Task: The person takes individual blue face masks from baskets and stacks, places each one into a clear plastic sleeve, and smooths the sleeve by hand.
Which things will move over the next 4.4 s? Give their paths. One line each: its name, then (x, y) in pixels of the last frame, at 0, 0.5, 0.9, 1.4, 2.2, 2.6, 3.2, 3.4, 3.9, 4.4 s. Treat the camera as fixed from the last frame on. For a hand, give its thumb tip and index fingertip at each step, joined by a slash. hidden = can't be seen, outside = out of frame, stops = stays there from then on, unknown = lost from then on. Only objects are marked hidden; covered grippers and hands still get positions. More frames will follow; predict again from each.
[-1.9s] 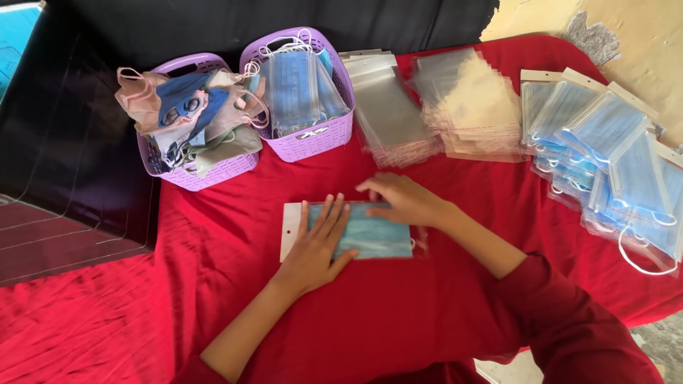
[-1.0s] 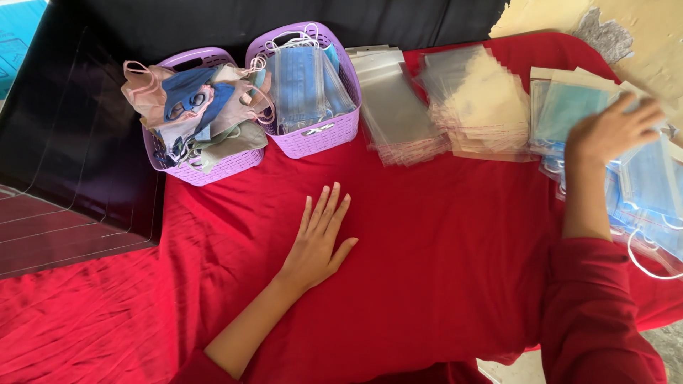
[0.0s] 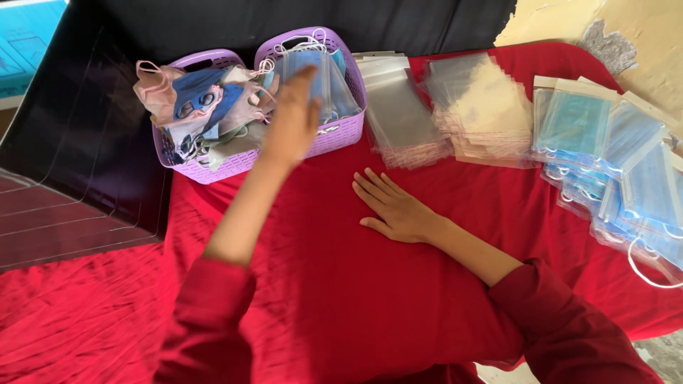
blue face mask: (306, 83) (303, 86) (309, 62) (380, 230) (367, 285) (367, 285) (367, 285) (367, 285) (373, 286) (400, 241)
clear plastic sleeve: (399, 110) (399, 110) (399, 110) (404, 112) (393, 182) (349, 209) (357, 263) (323, 290) (309, 294) (330, 268)
left hand: (319, 100)/(318, 67) (300, 111)/(277, 95) (275, 88)/(282, 81) (362, 199)/(351, 176) (392, 166)/(398, 163) (328, 206)/(328, 185) (364, 262)/(349, 240) (330, 279)/(309, 276) (311, 286)/(306, 276) (337, 248)/(335, 244)
right hand: (360, 223)/(351, 188) (359, 221)/(351, 186) (367, 201)/(362, 177) (410, 160)/(410, 153) (375, 215)/(385, 212) (375, 193)/(352, 203) (364, 258)/(341, 252) (362, 215)/(353, 230) (345, 264)/(346, 249) (379, 229)/(371, 219)

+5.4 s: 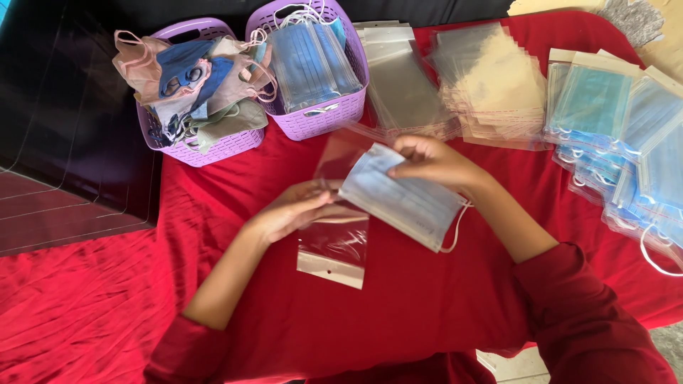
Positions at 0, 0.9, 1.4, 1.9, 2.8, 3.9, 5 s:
blue face mask: (403, 198) (445, 170) (457, 190) (449, 205) (444, 213) (434, 214) (435, 221)
clear plastic sleeve: (341, 213) (318, 249) (329, 245) (334, 252) (325, 250) (320, 248) (327, 243)
left hand: (335, 193)/(336, 194) (349, 217)/(349, 221) (362, 216)/(363, 218) (370, 223)/(373, 220) (373, 212)/(372, 221) (366, 209)/(380, 207) (377, 222)/(386, 215)
right hand: (386, 178)/(386, 166) (435, 158)/(423, 145) (442, 179)/(425, 165) (421, 192)/(402, 165) (418, 207)/(393, 172) (414, 208)/(391, 182) (416, 215)/(393, 178)

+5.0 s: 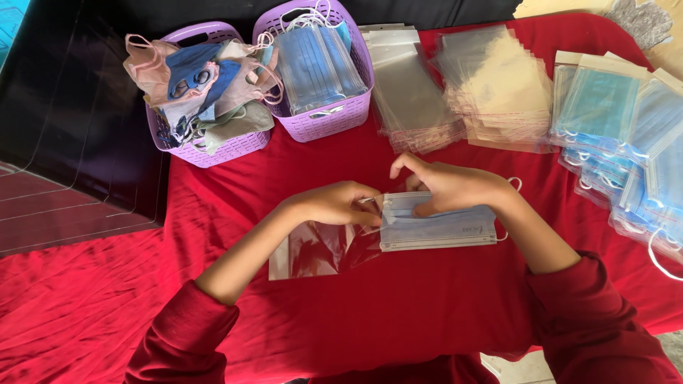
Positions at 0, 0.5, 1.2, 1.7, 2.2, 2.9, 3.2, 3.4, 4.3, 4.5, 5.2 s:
blue face mask: (438, 222) (425, 213) (381, 166) (381, 176) (367, 181) (365, 187) (356, 197) (347, 196) (358, 223) (359, 225) (417, 192)
clear plastic sleeve: (331, 243) (330, 236) (329, 210) (336, 206) (342, 198) (351, 197) (349, 201) (341, 203) (349, 229) (350, 230) (406, 189)
left hand: (380, 223)/(389, 216) (380, 209)/(388, 207) (353, 177)/(364, 171) (362, 177)/(370, 173) (376, 164)/(387, 153) (391, 161)/(402, 140) (397, 160)/(407, 143) (386, 152)/(395, 137) (375, 220)/(356, 185) (376, 223)/(357, 188) (371, 237)/(365, 199)
right hand: (420, 216)/(397, 180) (412, 205)/(401, 169) (419, 135)/(424, 109) (416, 145)/(411, 135) (410, 155)/(419, 142) (417, 151)/(419, 146) (403, 167)/(405, 155) (403, 160)/(395, 153) (371, 195)/(358, 169) (369, 197)/(360, 167) (446, 184)/(432, 172)

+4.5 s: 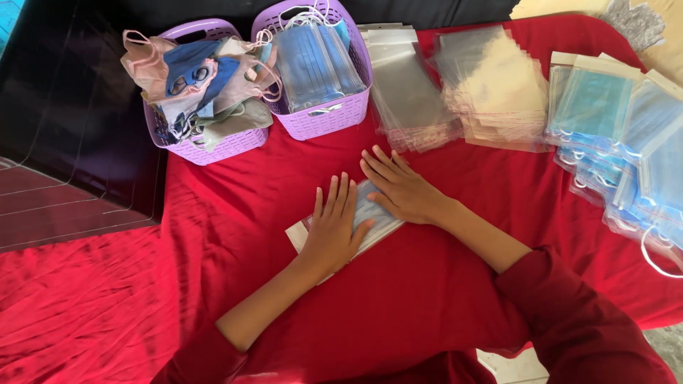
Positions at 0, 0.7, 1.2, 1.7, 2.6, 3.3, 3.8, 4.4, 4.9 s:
blue face mask: (357, 222) (414, 190) (676, 167) (670, 174) stops
clear plastic sleeve: (349, 227) (404, 186) (679, 159) (670, 169) stops
blue face mask: (309, 66) (309, 66) (309, 66) (309, 66) (311, 60) (322, 33) (406, 162) (391, 235) (391, 235)
left hand: (374, 221)/(355, 185) (370, 234)/(364, 197) (372, 222)/(373, 194) (368, 218)/(370, 194) (310, 68)/(291, 72) (287, 74)/(280, 41) (345, 140)/(354, 135) (370, 187)/(371, 179) (385, 167)/(389, 154)
right hand: (367, 195)/(359, 166) (444, 182)/(430, 171) (677, 190)/outside (477, 144)/(494, 131) (380, 208)/(365, 179) (380, 207)/(365, 178) (445, 139)/(435, 125) (436, 133)/(433, 128) (445, 124)/(448, 120)

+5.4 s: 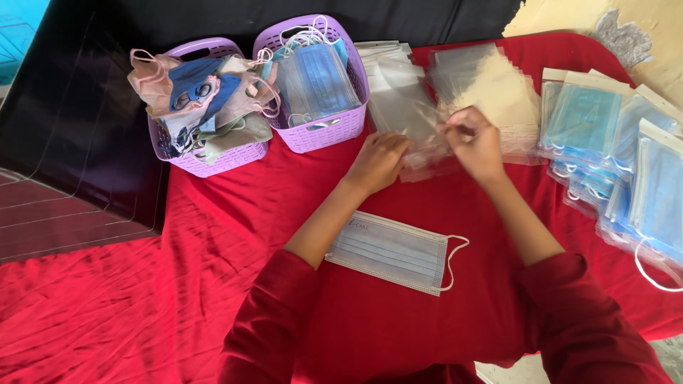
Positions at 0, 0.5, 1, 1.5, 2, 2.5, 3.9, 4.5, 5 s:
blue face mask: (386, 253) (386, 253) (386, 253) (386, 253) (381, 255) (389, 252) (449, 201) (427, 206) (432, 213)
clear plastic sleeve: (411, 115) (402, 179) (342, 324) (343, 281) (306, 256) (319, 247) (339, 249) stops
left hand: (405, 162)/(411, 145) (376, 180)/(376, 178) outside/(338, 319) (361, 251)/(360, 250) (328, 239)/(328, 234) (341, 238)/(341, 236) (372, 228)/(376, 221) (377, 210)/(380, 210) (375, 212)/(387, 196)
right hand: (447, 129)/(446, 122) (432, 180)/(419, 171) (366, 276)/(370, 280) (372, 214)/(368, 172) (359, 232)/(358, 218) (363, 235)/(369, 226) (429, 182)/(418, 170) (401, 190)/(398, 168) (401, 206)/(400, 183)

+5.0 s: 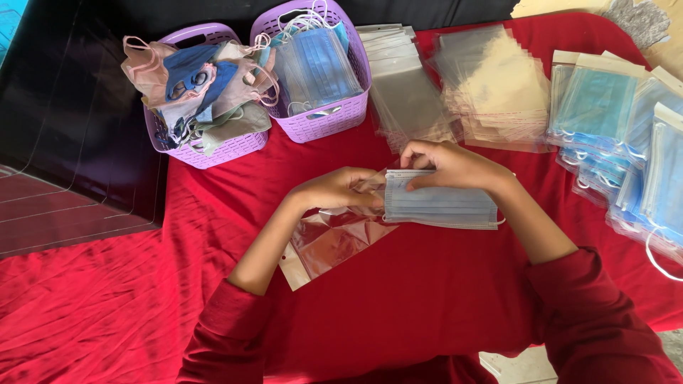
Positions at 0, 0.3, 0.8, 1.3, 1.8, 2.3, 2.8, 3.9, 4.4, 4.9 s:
blue face mask: (441, 199) (443, 202) (429, 196) (406, 193) (393, 155) (389, 160) (387, 167) (355, 195) (351, 200) (363, 233)
clear plastic sleeve: (339, 235) (336, 232) (334, 232) (336, 228) (344, 210) (347, 205) (350, 203) (349, 205) (349, 208) (355, 237)
left hand: (380, 200)/(392, 182) (390, 203)/(399, 182) (382, 192)/(386, 187) (378, 196)/(382, 189) (369, 174)/(378, 159) (371, 171)/(378, 159) (375, 171)/(383, 158) (385, 157)/(388, 126) (383, 159)/(380, 124) (369, 222)/(360, 190)
right hand: (407, 193)/(406, 169) (410, 196)/(409, 174) (411, 179)/(405, 162) (401, 175)/(395, 157) (437, 115)/(432, 98) (423, 135)/(426, 110) (417, 156)/(414, 122) (394, 162)/(398, 147) (386, 171)/(385, 149) (370, 195)/(358, 181)

